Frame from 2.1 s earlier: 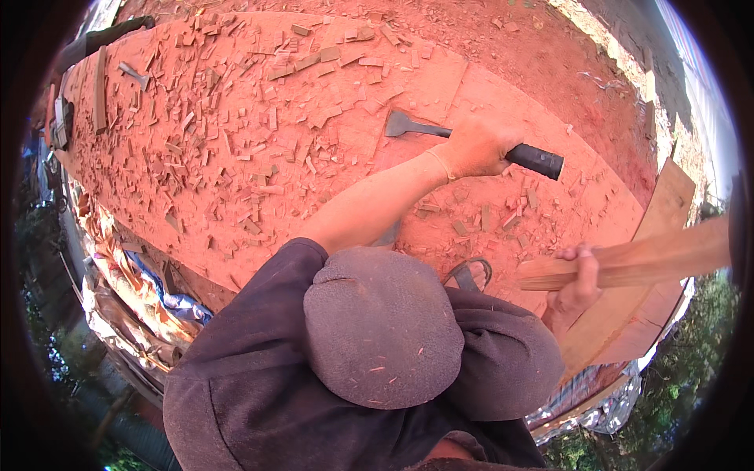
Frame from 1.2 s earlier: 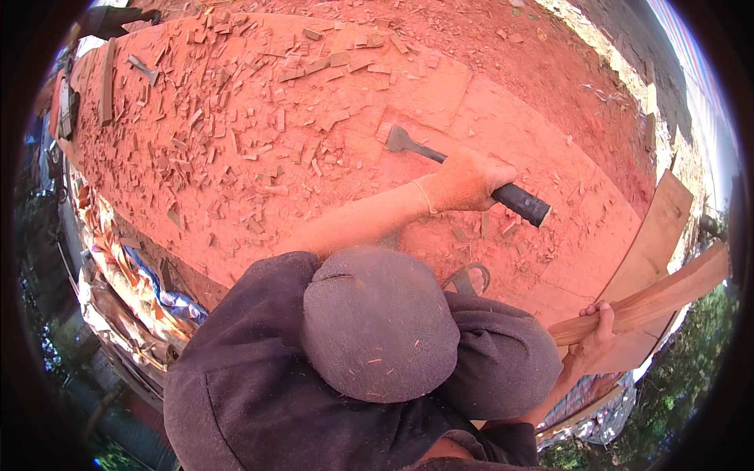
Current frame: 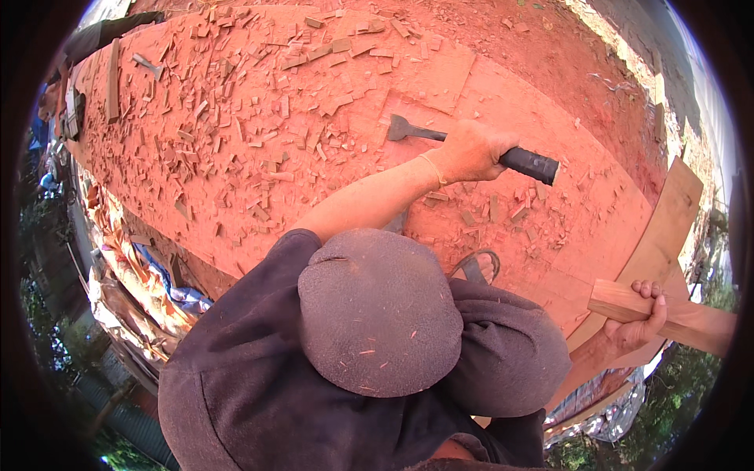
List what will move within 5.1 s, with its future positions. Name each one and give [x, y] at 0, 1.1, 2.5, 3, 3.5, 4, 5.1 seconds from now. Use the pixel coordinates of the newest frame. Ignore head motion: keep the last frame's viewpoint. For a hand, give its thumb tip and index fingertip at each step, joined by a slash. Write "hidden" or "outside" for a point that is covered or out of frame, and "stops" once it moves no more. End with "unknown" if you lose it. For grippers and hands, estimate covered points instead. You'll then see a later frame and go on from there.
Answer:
wide chisel with black handle: [472, 146] [463, 176] [462, 146] [454, 157] [453, 167] [458, 159] [445, 161]
long wooden club mallet: [668, 318] [633, 298] [593, 212] [661, 305] [670, 316] [599, 198] [543, 202]
left hand: [505, 158]/[502, 150] [489, 200]/[491, 190] [490, 164]/[488, 156] [480, 172]/[481, 163] [475, 186]/[477, 173] [484, 173]/[480, 164] [474, 175]/[474, 167]
right hand: [652, 290]/[653, 281] [585, 312]/[583, 312] [554, 252]/[561, 252] [633, 293]/[637, 287] [654, 302]/[655, 292] [548, 267]/[557, 261] [503, 263]/[513, 254]

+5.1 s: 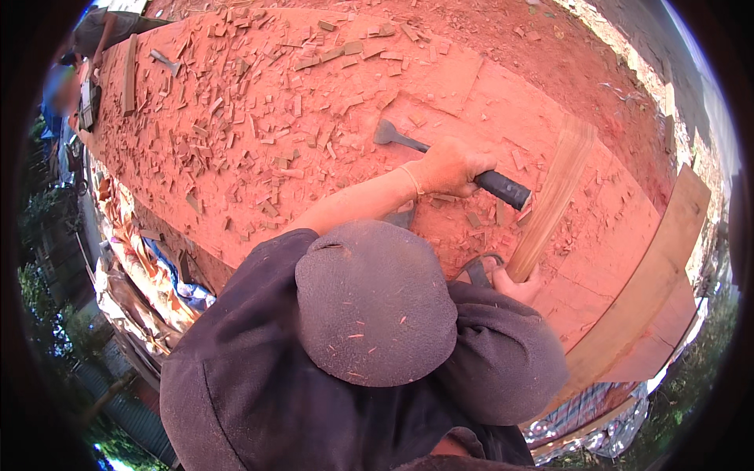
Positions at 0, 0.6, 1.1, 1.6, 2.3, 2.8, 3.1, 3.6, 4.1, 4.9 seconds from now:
wide chisel with black handle: [452, 162] [449, 155] [447, 151] [448, 150] [473, 132] [475, 130] [467, 128] [470, 118] [469, 120] [456, 121]
long wooden club mallet: [549, 205] [547, 190] [544, 182] [630, 304] [614, 269] [597, 207] [629, 252] [581, 184] [611, 221] [594, 210]
left hand: [481, 177]/[481, 169] [480, 171]/[477, 160] [476, 166]/[474, 155] [471, 163]/[472, 154] [502, 151]/[500, 140] [501, 145]/[498, 137] [497, 144]/[495, 136] [504, 132]/[500, 123] [502, 137]/[499, 125] [489, 136]/[484, 129]
right hand: [508, 265]/[519, 257] [515, 252]/[528, 245] [513, 245]/[529, 239] [604, 272]/[612, 265] [555, 299]/[562, 296] [561, 234]/[566, 233] [574, 278]/[580, 274] [558, 221]/[568, 220] [572, 229]/[576, 226] [545, 248]/[550, 245]

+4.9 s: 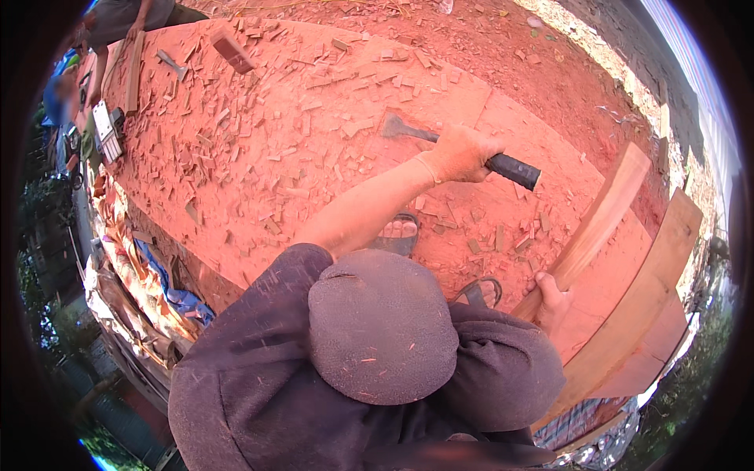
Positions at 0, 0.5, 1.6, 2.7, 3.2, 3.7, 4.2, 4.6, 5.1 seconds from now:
wide chisel with black handle: [462, 150] [460, 146] [457, 142] [414, 170] [431, 197] [453, 180] [443, 160] stops
long wooden club mallet: [589, 238] [672, 324] [587, 222] [510, 191] [511, 203] [509, 206] [514, 206] [628, 320] [626, 300]
left hand: [493, 166]/[489, 159] [491, 159]/[490, 149] [488, 157]/[484, 149] [434, 200]/[438, 191] [468, 216]/[464, 203] [480, 212]/[479, 196] [477, 188]/[467, 176] [476, 182]/[470, 172] [472, 175]/[468, 166]
right hand: [542, 274]/[546, 271] [668, 315]/[668, 303] [543, 266]/[549, 260] [507, 250]/[519, 241] [484, 266]/[490, 258] [479, 267]/[491, 255] [489, 257]/[494, 251] [594, 303]/[607, 284] [571, 301]/[585, 289]

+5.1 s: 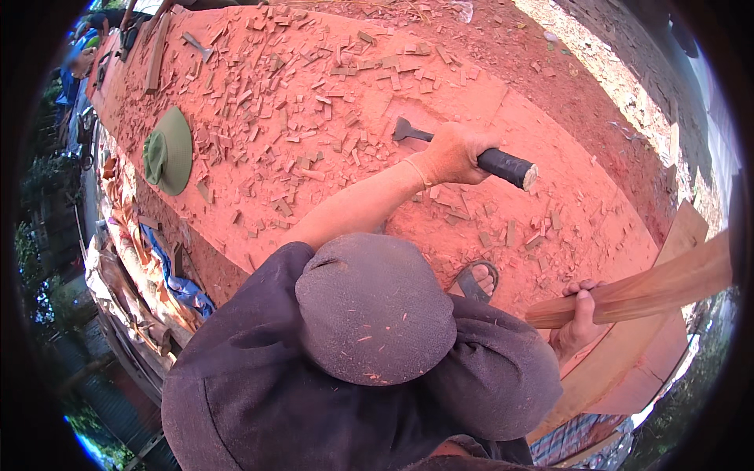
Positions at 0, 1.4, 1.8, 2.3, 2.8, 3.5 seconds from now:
wide chisel with black handle: [464, 150] [461, 146] [451, 155] [453, 137] [458, 135] [457, 143]
long wooden club mallet: [636, 294] [643, 297] [549, 211] [670, 327] [618, 209] [618, 259]
right hand: [582, 294]/[595, 283] [608, 294]/[616, 283] [504, 268]/[516, 263] [664, 315]/[670, 300] [559, 259]/[568, 249] [562, 276]/[568, 273]

